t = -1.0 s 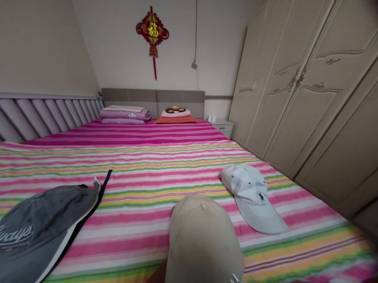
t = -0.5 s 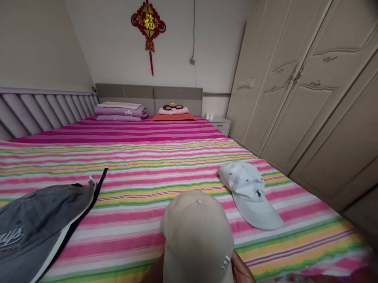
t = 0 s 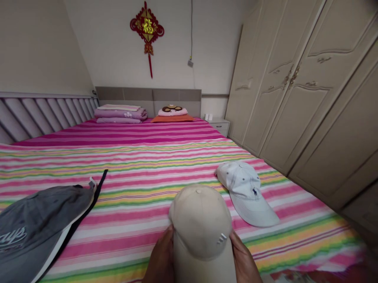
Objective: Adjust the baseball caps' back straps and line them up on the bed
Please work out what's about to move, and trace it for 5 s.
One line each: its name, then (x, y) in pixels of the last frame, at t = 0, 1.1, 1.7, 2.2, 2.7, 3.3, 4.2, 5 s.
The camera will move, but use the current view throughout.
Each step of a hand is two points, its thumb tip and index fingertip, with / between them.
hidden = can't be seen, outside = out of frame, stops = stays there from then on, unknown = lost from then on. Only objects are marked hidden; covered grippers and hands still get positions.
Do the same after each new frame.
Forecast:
beige baseball cap: (202, 233) (203, 191) (204, 192) (206, 195) (207, 195) (204, 197) stops
gray "Always" baseball cap: (37, 225) (37, 225) (37, 225) (37, 225) (37, 225) (37, 225) (25, 239) (4, 234)
right hand: (228, 227)/(217, 219) (224, 203)/(220, 196) (228, 206)/(223, 202) (229, 210)/(225, 207) (224, 221)/(223, 228) (168, 258)/(173, 265) (168, 263)/(173, 262) (167, 263)/(173, 268)

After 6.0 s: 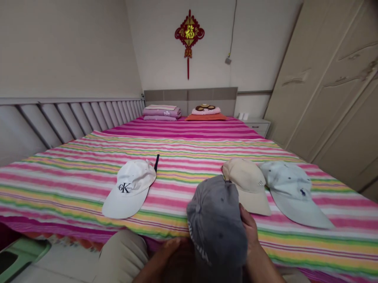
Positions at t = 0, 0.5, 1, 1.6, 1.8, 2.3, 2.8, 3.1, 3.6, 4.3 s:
gray "Always" baseball cap: (217, 226) (223, 263) (225, 275) (218, 275) (214, 279) outside outside stops
left hand: (179, 239)/(192, 242) (182, 222)/(193, 222) (193, 241)/(200, 212) (185, 225)/(188, 208) (194, 228)/(194, 218) (201, 234)/(199, 227) (203, 239)/(203, 223) (202, 237)/(204, 227) (202, 237)/(203, 230) (204, 238)/(206, 228)
right hand: (236, 206)/(223, 208) (254, 249)/(232, 213) (267, 242)/(259, 247) (263, 230)/(256, 235) (256, 226)/(246, 222) (260, 214)/(252, 220) (215, 232)/(215, 245) (211, 236)/(212, 249) (209, 240)/(213, 250) (210, 240)/(210, 245)

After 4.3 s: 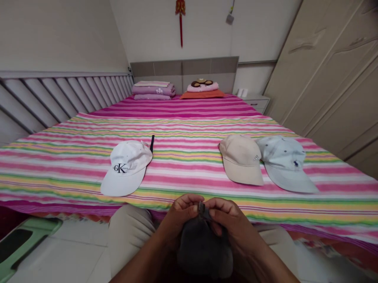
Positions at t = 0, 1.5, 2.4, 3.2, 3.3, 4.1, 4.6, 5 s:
left hand: (201, 208)/(203, 199) (206, 214)/(201, 219) (202, 213)/(203, 214) (204, 212)/(201, 217) (203, 212)/(199, 216) (206, 219)/(206, 219) (207, 218)/(208, 219) (209, 220)/(211, 221)
right hand: (207, 209)/(206, 213) (206, 212)/(204, 214) (210, 195)/(204, 200) (205, 200)/(204, 205) (204, 201)/(204, 206) (208, 206)/(210, 206) (212, 212)/(210, 211) (213, 222)/(209, 215)

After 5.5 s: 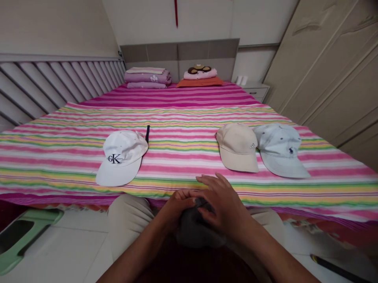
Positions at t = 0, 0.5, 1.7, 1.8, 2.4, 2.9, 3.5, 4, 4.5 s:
gray "Always" baseball cap: (196, 228) (194, 225) (208, 217) (204, 209) (197, 178) stops
left hand: (199, 200)/(201, 200) (197, 198)/(200, 197) (180, 198)/(192, 198) (177, 186)/(183, 183) (181, 154)/(185, 151) (181, 152)/(188, 151) (181, 151)/(186, 150) (178, 151)/(182, 152) (198, 150)/(196, 156)
right hand: (203, 205)/(194, 194) (196, 205)/(192, 186) (221, 173)/(218, 182) (221, 168)/(214, 173) (206, 157)/(204, 158) (209, 156)/(207, 152) (209, 156)/(208, 148) (207, 157)/(207, 147) (207, 158)/(207, 146)

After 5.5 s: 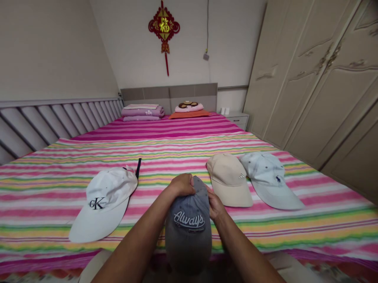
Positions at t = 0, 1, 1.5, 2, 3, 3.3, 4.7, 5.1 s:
gray "Always" baseball cap: (189, 223) (189, 222) (189, 223) (190, 223) (191, 222) (190, 220) (199, 182) (199, 180)
left hand: (192, 192)/(191, 186) (189, 187)/(191, 181) (187, 185)/(191, 182) (189, 190)/(192, 186) (187, 186)/(193, 182) (188, 184)/(193, 180) (197, 155)/(199, 153) unknown
right hand: (200, 193)/(199, 180) (200, 191)/(199, 181) (209, 204)/(208, 202) (209, 204)/(209, 204) unknown

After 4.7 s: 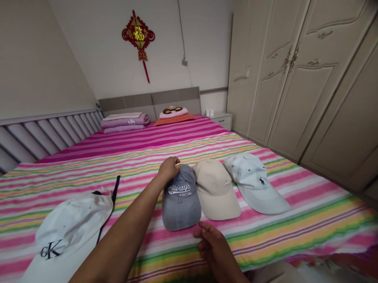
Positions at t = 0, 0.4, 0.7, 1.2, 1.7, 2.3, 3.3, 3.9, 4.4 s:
right hand: (201, 228)/(202, 224) (200, 232)/(200, 230) (190, 225)/(191, 232) (190, 219)/(193, 230) (190, 219)/(190, 230) (188, 218)/(193, 229) (187, 219)/(189, 235) (188, 219)/(189, 236) (187, 221)/(190, 233)

